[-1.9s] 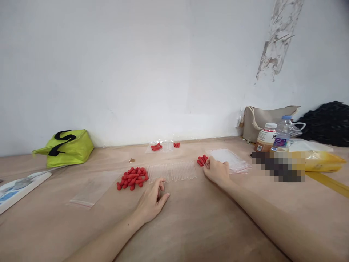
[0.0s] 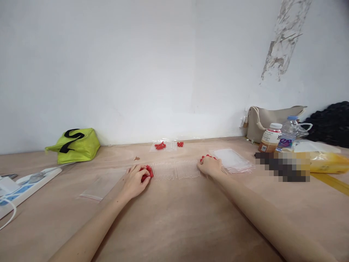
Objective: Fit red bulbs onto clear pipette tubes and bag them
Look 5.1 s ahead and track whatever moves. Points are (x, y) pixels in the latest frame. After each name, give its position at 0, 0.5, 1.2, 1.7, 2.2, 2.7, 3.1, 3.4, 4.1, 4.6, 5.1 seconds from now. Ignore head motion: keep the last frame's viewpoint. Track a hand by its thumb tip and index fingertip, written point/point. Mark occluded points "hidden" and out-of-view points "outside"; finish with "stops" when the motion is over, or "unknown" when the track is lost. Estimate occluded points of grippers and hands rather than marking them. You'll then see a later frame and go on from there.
red rubber bulb: (144, 175) (158, 178) (172, 184) (172, 188) (172, 192) (173, 191) (181, 170) (208, 156) (210, 160) hidden hidden
clear pipette tube: hidden (198, 163) (183, 183) (184, 187) (184, 190) (184, 191) (193, 176) (215, 164) (216, 167) hidden hidden
left hand: (149, 176)/(149, 178) (160, 179)/(161, 179) (175, 184)/(177, 186) (177, 188)/(177, 192) (178, 192)/(177, 195) (178, 192)/(178, 195) (171, 188)/(173, 177) (172, 189)/(175, 184) (172, 190)/(174, 192) (169, 187)/(166, 190) (167, 184)/(167, 187)
right hand: (201, 163)/(203, 167) (200, 163)/(201, 165) (189, 184)/(185, 185) (188, 187)/(185, 190) (187, 189)/(189, 194) (185, 189)/(186, 195) (195, 177)/(194, 181) (211, 161)/(212, 162) (210, 164)/(212, 166) (200, 163)/(201, 165) (199, 163)/(202, 166)

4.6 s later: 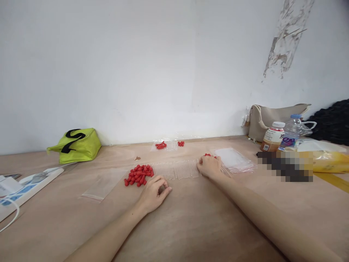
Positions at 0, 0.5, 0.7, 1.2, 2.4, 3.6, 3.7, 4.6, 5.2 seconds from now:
red rubber bulb: hidden hidden hidden (147, 170) (168, 180) (168, 187) (168, 187) (176, 176) (211, 156)
clear pipette tube: hidden hidden (198, 167) (200, 160) (184, 176) (180, 187) (180, 187) (188, 181) (218, 165)
left hand: (170, 188)/(167, 190) (168, 184)/(168, 187) (168, 186)/(166, 189) (151, 169)/(151, 170) (167, 184)/(169, 175) (171, 186)/(173, 189) (171, 187)/(174, 190) (169, 187)/(171, 176) (168, 188)/(170, 188)
right hand: (201, 163)/(202, 165) (200, 163)/(203, 166) (201, 163)/(203, 166) (203, 159)/(206, 161) (188, 178)/(184, 178) (183, 187)/(180, 190) (183, 187)/(181, 190) (190, 178)/(191, 182) (214, 161)/(215, 164)

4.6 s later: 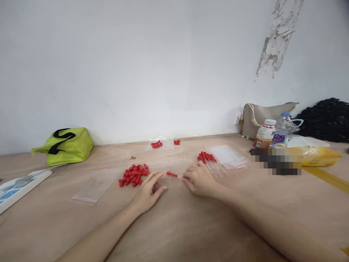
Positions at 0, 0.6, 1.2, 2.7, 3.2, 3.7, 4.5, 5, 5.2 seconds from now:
red rubber bulb: (172, 175) (207, 154) hidden hidden hidden hidden hidden hidden hidden
clear pipette tube: (184, 179) (214, 163) hidden hidden hidden hidden hidden hidden hidden
red rubber bulb: hidden hidden hidden (165, 184) (164, 184) (166, 188) (167, 183) (197, 155) (197, 156)
clear pipette tube: hidden hidden hidden (181, 179) (177, 184) (177, 188) (180, 184) (204, 164) (202, 165)
left hand: (165, 186)/(167, 175) (164, 187)/(166, 187) (156, 179)/(154, 180) (168, 186)/(171, 187) (168, 186)/(170, 187) (169, 189)/(170, 193) (165, 187)/(167, 180) (164, 185)/(165, 184) (164, 185)/(166, 184)
right hand: (186, 176)/(187, 180) (209, 158)/(211, 162) (198, 162)/(200, 165) (186, 181)/(183, 181) (182, 187)/(178, 187) (181, 187)/(177, 190) (185, 182)/(185, 185) (201, 160)/(201, 159) (200, 162)/(199, 160)

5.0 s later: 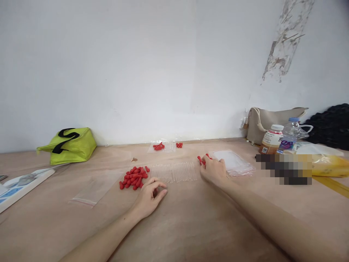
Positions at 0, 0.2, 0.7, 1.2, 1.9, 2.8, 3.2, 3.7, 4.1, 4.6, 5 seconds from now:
red rubber bulb: hidden hidden hidden (134, 171) (165, 182) (167, 187) (166, 192) (168, 197) (169, 196) (195, 159) (197, 160)
clear pipette tube: hidden hidden hidden (194, 170) (192, 177) (178, 188) (178, 192) (180, 196) (180, 195) (203, 168) (202, 170)
left hand: (166, 189)/(167, 188) (166, 190)/(167, 188) (161, 184)/(161, 185) (138, 170)/(136, 171) (161, 182)/(165, 180) (169, 188)/(172, 190) (169, 190)/(171, 196) (171, 197)/(172, 202) (172, 197)/(174, 199) (162, 187)/(164, 181) (164, 188)/(165, 188)
right hand: (205, 164)/(204, 163) (203, 166)/(202, 165) (199, 163)/(201, 167) (196, 167)/(198, 169) (194, 181)/(187, 176) (183, 192)/(180, 191) (183, 194)/(178, 195) (183, 195)/(180, 197) (181, 196)/(181, 199) (200, 163)/(201, 162) (199, 164)/(200, 166)

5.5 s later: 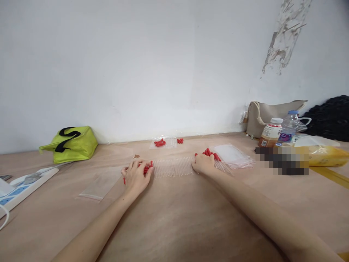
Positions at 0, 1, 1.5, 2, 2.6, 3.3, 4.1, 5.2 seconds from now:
red rubber bulb: (146, 170) (168, 179) (168, 179) (170, 189) (169, 190) (201, 153) hidden hidden
clear pipette tube: (194, 167) (182, 173) (180, 180) (181, 186) (181, 188) (208, 162) hidden hidden
left hand: (152, 167)/(151, 167) (169, 182)/(171, 174) (171, 182)/(173, 181) (173, 189)/(175, 192) (174, 191)/(174, 195) (168, 185)/(171, 182) (168, 185)/(171, 185) (138, 170)/(138, 170)
right hand: (195, 162)/(197, 164) (187, 176)/(183, 173) (184, 183)/(180, 182) (185, 185)/(182, 188) (182, 188)/(184, 192) (204, 157)/(204, 156) (197, 162)/(198, 163) (200, 164)/(198, 164)

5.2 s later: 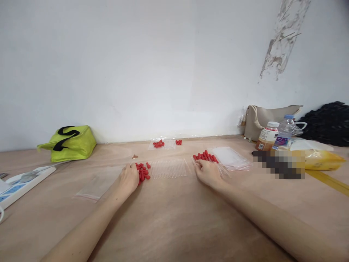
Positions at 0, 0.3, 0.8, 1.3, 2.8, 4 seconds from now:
red rubber bulb: (136, 167) (151, 166) (167, 185) (166, 184) (167, 187) (193, 156)
clear pipette tube: (196, 164) (197, 169) (181, 182) (178, 184) (179, 189) hidden
left hand: (137, 171)/(136, 171) (150, 171)/(152, 167) (170, 187)/(171, 188) (168, 185)/(170, 189) (169, 187)/(173, 186) (168, 187)/(170, 186)
right hand: (197, 165)/(196, 166) (197, 170)/(193, 168) (185, 185)/(182, 184) (184, 186)/(181, 186) (181, 190)/(181, 193) (188, 164)/(190, 166)

